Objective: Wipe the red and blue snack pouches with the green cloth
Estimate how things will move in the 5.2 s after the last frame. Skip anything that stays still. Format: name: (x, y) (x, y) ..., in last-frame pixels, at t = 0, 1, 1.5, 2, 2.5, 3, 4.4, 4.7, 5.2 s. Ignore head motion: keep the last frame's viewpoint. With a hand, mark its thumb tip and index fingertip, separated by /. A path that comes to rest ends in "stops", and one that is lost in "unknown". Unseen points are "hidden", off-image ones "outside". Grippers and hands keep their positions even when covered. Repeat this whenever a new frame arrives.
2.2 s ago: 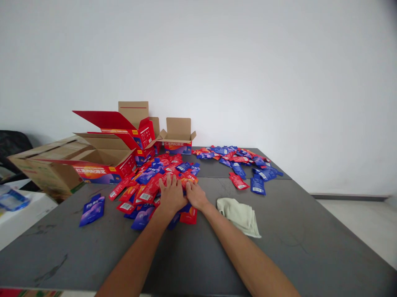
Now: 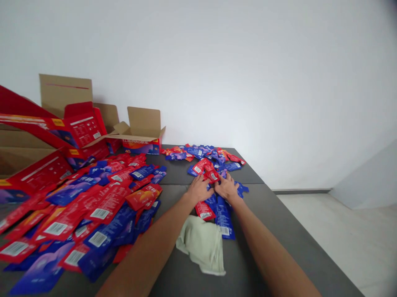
light green cloth: (202, 243) (202, 243) (202, 243) (202, 243) (202, 243) (194, 254) (183, 230) (175, 236) (177, 235)
red snack pouch: (205, 210) (198, 228) (186, 218) (172, 201) (172, 204) (161, 200) (164, 201) (164, 201) (161, 217)
right hand: (217, 182)/(217, 176) (198, 223)/(201, 213) (193, 223)/(192, 209) unknown

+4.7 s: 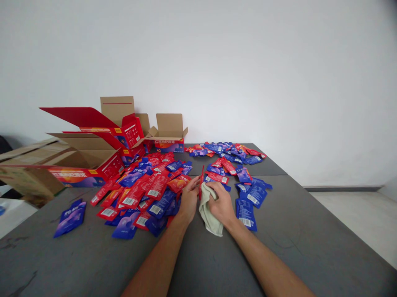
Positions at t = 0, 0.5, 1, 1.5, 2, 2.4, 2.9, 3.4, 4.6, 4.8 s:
light green cloth: (210, 211) (210, 211) (212, 210) (216, 214) (220, 216) (222, 222) (216, 212) (213, 218) (215, 210) (212, 211)
red snack pouch: (201, 182) (202, 193) (203, 192) (190, 174) (182, 178) (181, 181) stops
blue snack pouch: (214, 182) (214, 182) (214, 182) (214, 182) (211, 182) (206, 189) (205, 188) (203, 181) (202, 183) (201, 183)
left hand: (203, 188)/(203, 177) (203, 183)/(207, 181) (204, 184)/(210, 182) (192, 182)/(193, 174) (187, 184)/(189, 182) (198, 201)/(208, 185) (203, 190)/(208, 188) (203, 189)/(202, 174) (198, 188)/(196, 174) (200, 186)/(199, 179)
right hand: (212, 197)/(205, 186) (212, 194)/(204, 184) (213, 194)/(204, 184) (215, 194)/(211, 186) (215, 197)/(215, 192) (216, 201)/(212, 198) (217, 193)/(210, 187) (210, 198)/(199, 189) (219, 194)/(210, 184) (215, 195)/(208, 185)

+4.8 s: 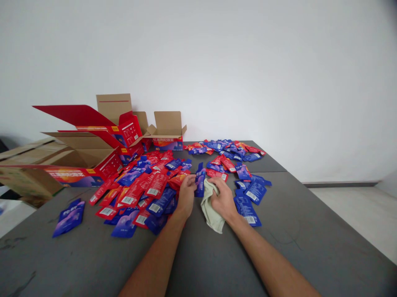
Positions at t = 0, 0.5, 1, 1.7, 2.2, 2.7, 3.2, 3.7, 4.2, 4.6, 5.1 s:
light green cloth: (212, 209) (210, 216) (213, 213) (220, 209) (223, 220) (221, 215) (215, 215) (215, 208) (215, 217) (216, 207) (215, 217)
blue snack pouch: (200, 181) (202, 181) (203, 190) (199, 178) (196, 178) (196, 181) stops
red snack pouch: (216, 174) (216, 174) (216, 174) (216, 174) (210, 180) (209, 181) (202, 177) (208, 184) (207, 178) (206, 189) (204, 177)
left hand: (199, 184)/(198, 176) (200, 180)/(202, 175) (204, 185)/(208, 178) (201, 188)/(202, 176) (201, 188)/(206, 185) (211, 199)/(215, 188) (205, 189)/(202, 176) (213, 196)/(215, 180) (207, 198)/(211, 177) (208, 201)/(217, 182) (204, 193)/(205, 177)
right hand: (214, 192)/(207, 182) (208, 195)/(197, 187) (213, 191)/(202, 184) (220, 189)/(216, 183) (217, 194)/(212, 191) (218, 189)/(212, 188) (212, 190)/(206, 183) (217, 185)/(211, 179) (210, 193)/(199, 190) (219, 185)/(211, 179) (213, 193)/(202, 187)

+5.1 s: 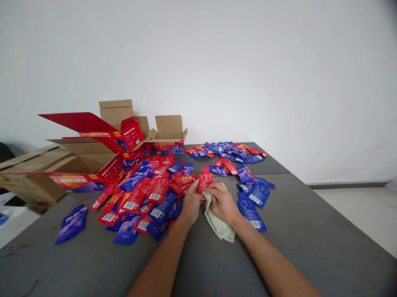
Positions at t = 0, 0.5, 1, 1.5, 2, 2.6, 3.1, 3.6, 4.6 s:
light green cloth: (218, 222) (213, 217) (214, 221) (218, 214) (217, 224) (222, 224) (264, 225) (244, 219) (227, 223)
red snack pouch: (205, 181) (206, 182) (208, 181) (213, 185) (198, 177) (201, 187) (194, 190) stops
blue snack pouch: (252, 216) (252, 216) (252, 216) (252, 216) (252, 216) (252, 216) (249, 215) (223, 199) (212, 190)
left hand: (206, 197)/(206, 180) (206, 192)/(205, 182) (204, 184)/(206, 177) (211, 190)/(212, 181) (201, 188)/(201, 175) (209, 196)/(213, 192) (255, 226)/(252, 208) (223, 209)/(225, 196) (213, 203)/(211, 183)
right hand: (215, 197)/(203, 192) (216, 194)/(210, 187) (212, 195)/(202, 189) (218, 190)/(210, 183) (211, 197)/(203, 193) (220, 195)/(219, 196) (257, 199)/(251, 196) (238, 196)/(236, 195) (221, 199)/(213, 195)

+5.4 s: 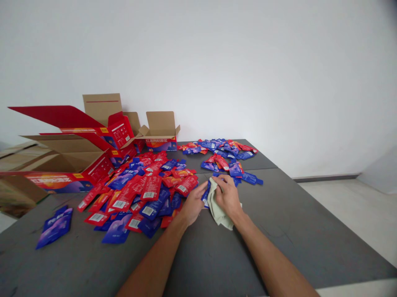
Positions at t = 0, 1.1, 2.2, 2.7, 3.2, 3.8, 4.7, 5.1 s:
light green cloth: (218, 208) (210, 212) (211, 218) (226, 210) (223, 219) (213, 217) (214, 221) (215, 213)
blue snack pouch: (207, 194) (201, 187) (198, 179) (181, 176) (180, 181) stops
blue snack pouch: (249, 189) (249, 189) (249, 189) (231, 182) (208, 184) (200, 179) (202, 178) (200, 182)
left hand: (209, 205)/(212, 180) (200, 182)/(203, 181) (197, 185)/(200, 174) (187, 185)/(190, 181) (204, 196)/(208, 187) (202, 196)/(203, 178) (202, 197)/(204, 178) (197, 192)/(196, 176)
right hand: (219, 187)/(211, 178) (211, 191)/(205, 184) (207, 194)/(200, 186) (226, 187)/(224, 184) (216, 195)/(210, 192) (210, 196)/(201, 189) (208, 198)/(195, 192) (216, 191)/(210, 182)

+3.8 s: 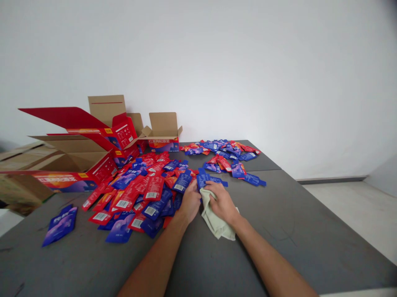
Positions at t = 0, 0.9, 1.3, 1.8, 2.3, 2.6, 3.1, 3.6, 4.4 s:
light green cloth: (216, 219) (217, 222) (218, 214) (213, 216) (220, 210) (214, 220) (217, 218) stops
blue snack pouch: (203, 180) (204, 179) (203, 183) (202, 182) (208, 194) (206, 182) (200, 180) (189, 178) (187, 178)
left hand: (205, 197)/(205, 178) (204, 198)/(206, 179) (199, 193)/(198, 177) (199, 180)/(201, 178) (208, 187)/(212, 183) (204, 186)/(205, 179) (201, 187)/(202, 177) (196, 191)/(195, 184) (196, 192)/(194, 183)
right hand: (212, 197)/(203, 190) (210, 199)/(197, 193) (218, 192)/(212, 183) (213, 194)/(205, 187) (222, 186)/(215, 179) (210, 195)/(201, 189) (212, 194)/(206, 185) (211, 196)/(209, 189) (212, 195)/(211, 188)

